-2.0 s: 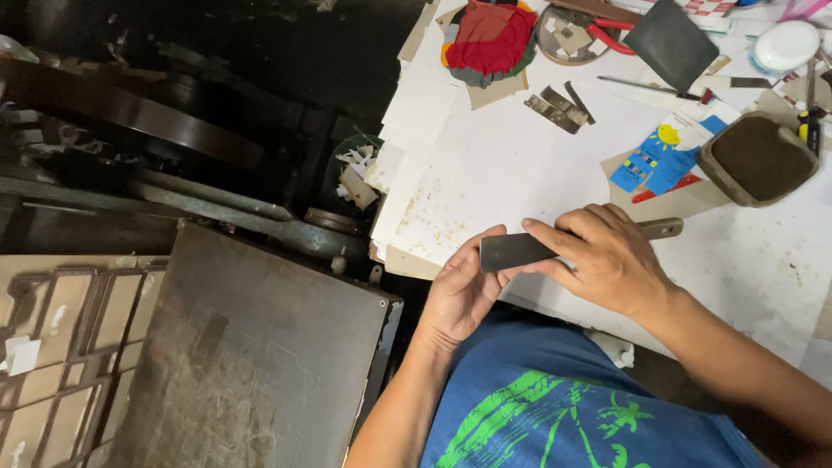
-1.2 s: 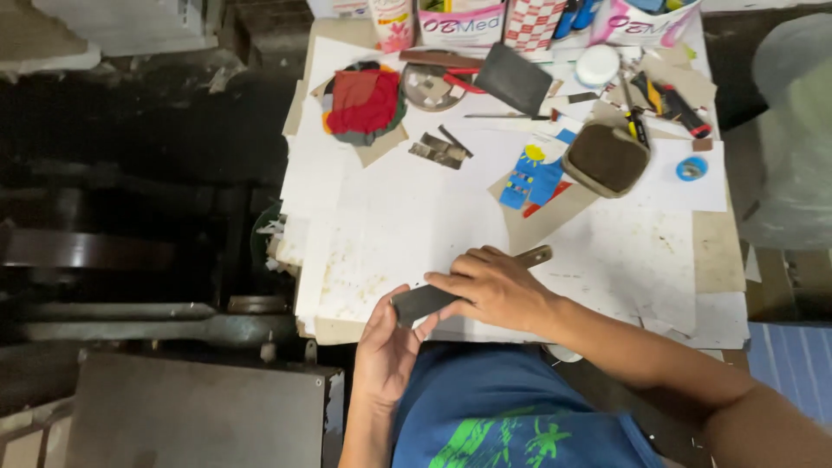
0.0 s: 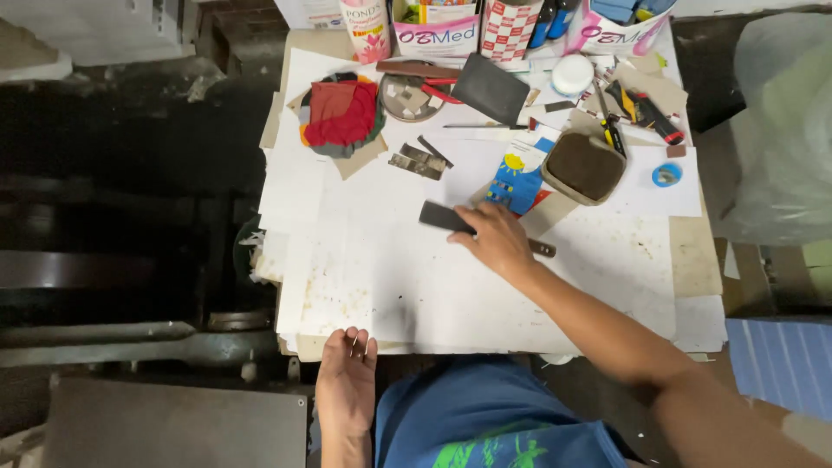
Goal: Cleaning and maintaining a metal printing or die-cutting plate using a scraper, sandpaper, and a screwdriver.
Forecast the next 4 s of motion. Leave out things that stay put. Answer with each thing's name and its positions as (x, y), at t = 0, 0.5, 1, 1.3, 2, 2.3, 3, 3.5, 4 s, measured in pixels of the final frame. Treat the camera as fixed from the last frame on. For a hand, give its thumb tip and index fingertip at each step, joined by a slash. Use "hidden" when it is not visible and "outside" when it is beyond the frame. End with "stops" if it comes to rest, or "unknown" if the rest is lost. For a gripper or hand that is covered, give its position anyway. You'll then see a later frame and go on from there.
small knife with white handle: (546, 109) (546, 109) (530, 114) (535, 101) (410, 309) (364, 402) (343, 434) (432, 334) (474, 307)
left hand: (334, 334)/(347, 333) (326, 363)/(340, 356) (320, 381)/(332, 370) (310, 407)/(321, 395) (397, 370)/(404, 350) (406, 363)/(402, 328) (364, 358)/(370, 368) (265, 429)/(277, 430) (328, 388)/(353, 383)
right hand: (450, 240)/(459, 210) (548, 112)/(547, 120) (537, 128)/(535, 117) (564, 101)/(567, 95) (473, 303)/(472, 309) (448, 352)/(438, 365) (408, 371)/(405, 366) (440, 334)/(438, 331) (489, 297)/(486, 291)

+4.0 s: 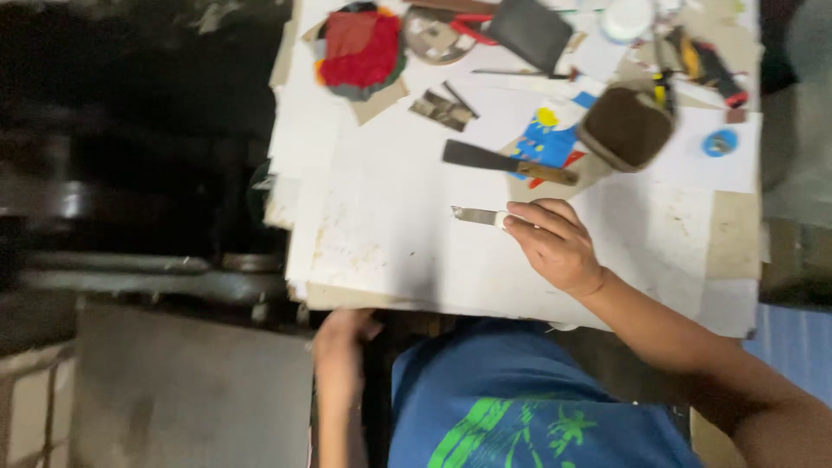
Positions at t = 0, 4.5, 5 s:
small knife with white handle: (494, 218) (603, 181) (603, 181)
right hand: (510, 228)/(507, 220) (566, 221)/(580, 228) (595, 227)/(610, 237)

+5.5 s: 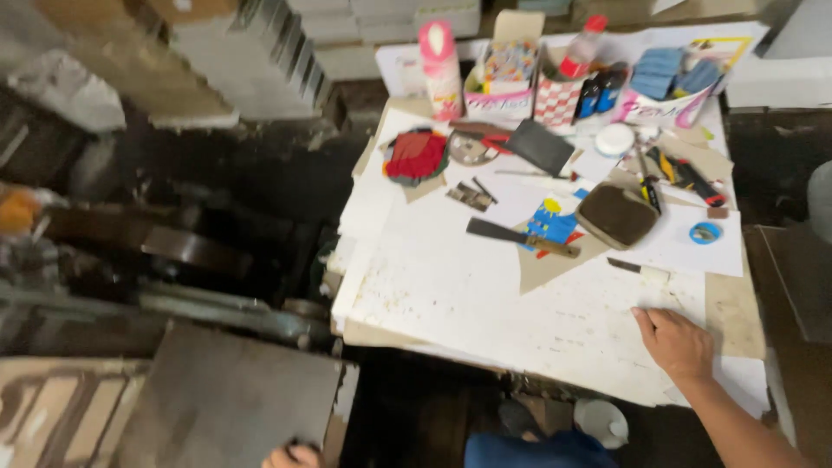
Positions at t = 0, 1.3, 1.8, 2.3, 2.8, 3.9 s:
wooden-handled metal scraper: (523, 238) (523, 238) (523, 238) (519, 259) (500, 298) (403, 449)
left hand: (292, 443)/(289, 441) (286, 458)/(284, 456) (291, 461)/(286, 461) outside outside outside
right hand: (636, 312)/(652, 322) (640, 320)/(654, 333) (646, 321)/(658, 332) (545, 258)/(542, 232) (529, 288)/(533, 268) (467, 414)/(459, 402)

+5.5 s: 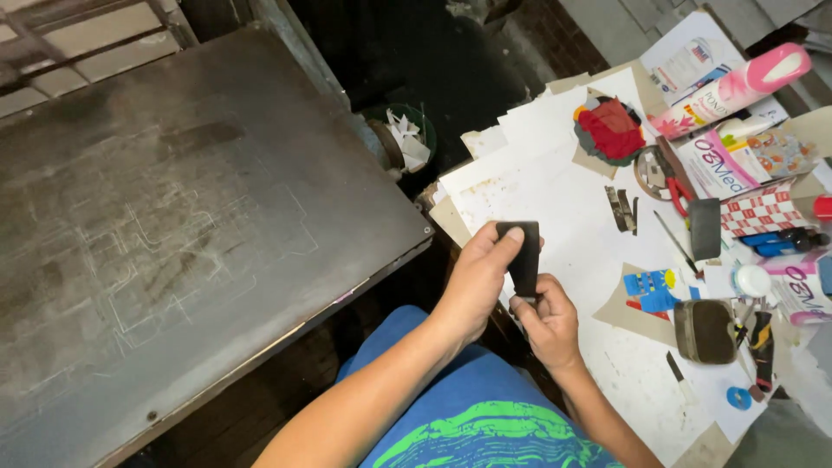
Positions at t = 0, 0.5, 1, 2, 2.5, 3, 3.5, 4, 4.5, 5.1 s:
wooden-handled metal scraper: (525, 289) (527, 280) (629, 290) (510, 257) (442, 279) (425, 266) (424, 268) (427, 276) (439, 258) (444, 282)
dark gray sandpaper sheet: (705, 229) (705, 229) (705, 229) (460, 256) (405, 288) (347, 279) stops
left hand: (516, 229)/(532, 235) (517, 221)/(538, 224) (449, 255)/(453, 250) (412, 289)/(411, 275) (420, 302)/(384, 269) (315, 285)/(303, 272) (381, 327)/(348, 303) (356, 322)/(344, 303) (351, 322)/(332, 298) (351, 321)/(331, 294)
right hand: (516, 302)/(520, 295) (525, 300)/(528, 292) (631, 273)/(640, 265) (497, 272)/(499, 269) (429, 315)/(425, 308) (422, 287)/(407, 252) (422, 284)/(399, 262) (436, 290)/(410, 274) (449, 276)/(418, 263) (453, 305)/(424, 283)

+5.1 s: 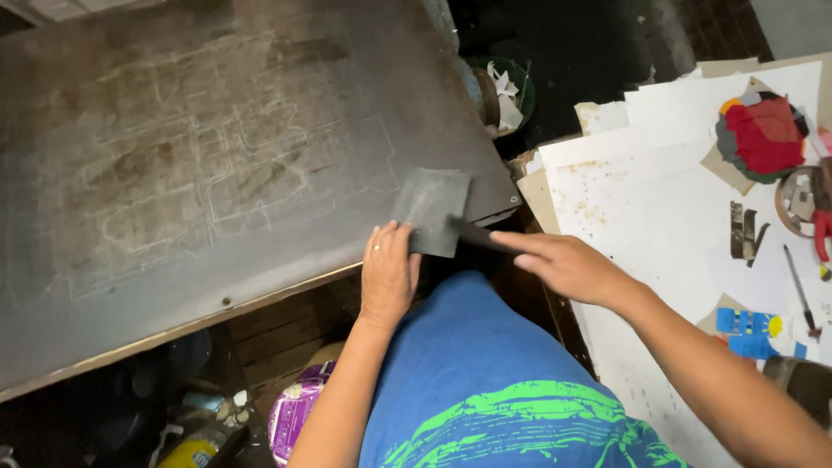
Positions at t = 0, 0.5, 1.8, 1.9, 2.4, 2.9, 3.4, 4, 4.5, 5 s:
wooden-handled metal scraper: (510, 247) (544, 280) (539, 278) (539, 278) (538, 274) (537, 273) (545, 277) (546, 280) (548, 287) (542, 282)
left hand: (414, 257)/(404, 225) (444, 267)/(415, 224) (505, 211)/(523, 230) (509, 216)/(527, 231) (507, 217)/(527, 226) (511, 221)/(530, 216) (507, 231)/(537, 232) (531, 256)/(533, 239) (512, 228)/(505, 227) (487, 215)/(498, 224)
right hand: (520, 268)/(494, 240) (560, 269)/(527, 264) (548, 277)/(514, 260) (549, 276)/(514, 260) (553, 270)/(516, 266) (555, 272)/(522, 270) (556, 267)/(529, 267) (550, 272)/(524, 285) (562, 257)/(511, 266) (562, 253)/(515, 258)

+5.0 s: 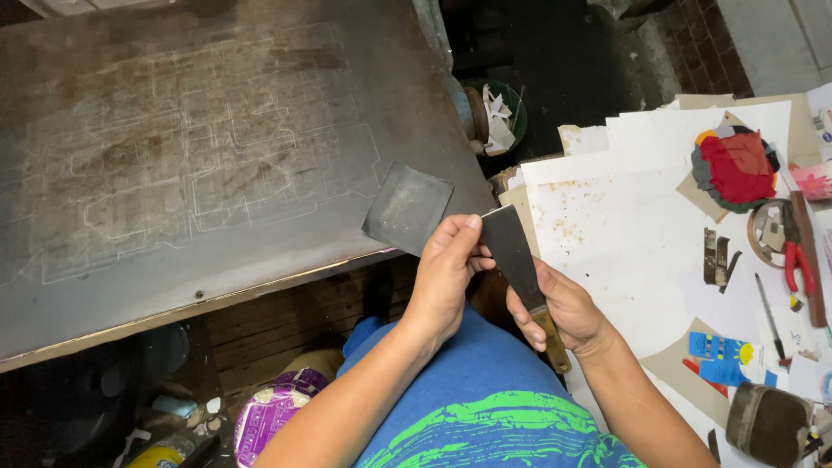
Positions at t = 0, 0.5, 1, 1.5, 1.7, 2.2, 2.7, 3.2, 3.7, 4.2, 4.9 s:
wooden-handled metal scraper: (525, 289) (520, 290) (495, 258) (486, 238) (496, 212) (499, 235) (499, 224) (523, 281) (515, 288) (499, 282) (500, 283)
left hand: (475, 220)/(485, 230) (455, 215)/(479, 226) (413, 226)/(411, 215) (400, 249)/(394, 233) (399, 247)/(395, 234) (400, 246)/(396, 233) (401, 246)/(398, 233) (420, 252)/(396, 221) (472, 248)/(471, 229) (453, 215)/(475, 237) (467, 230)/(477, 232)
right hand: (546, 262)/(501, 265) (542, 261)/(495, 259) (498, 261)/(484, 232) (467, 249)/(450, 227) (474, 220)/(462, 201) (491, 232)/(466, 213) (485, 231)/(466, 210) (528, 252)/(502, 267) (527, 256)/(497, 273) (510, 264)/(475, 273) (519, 257)/(483, 268)

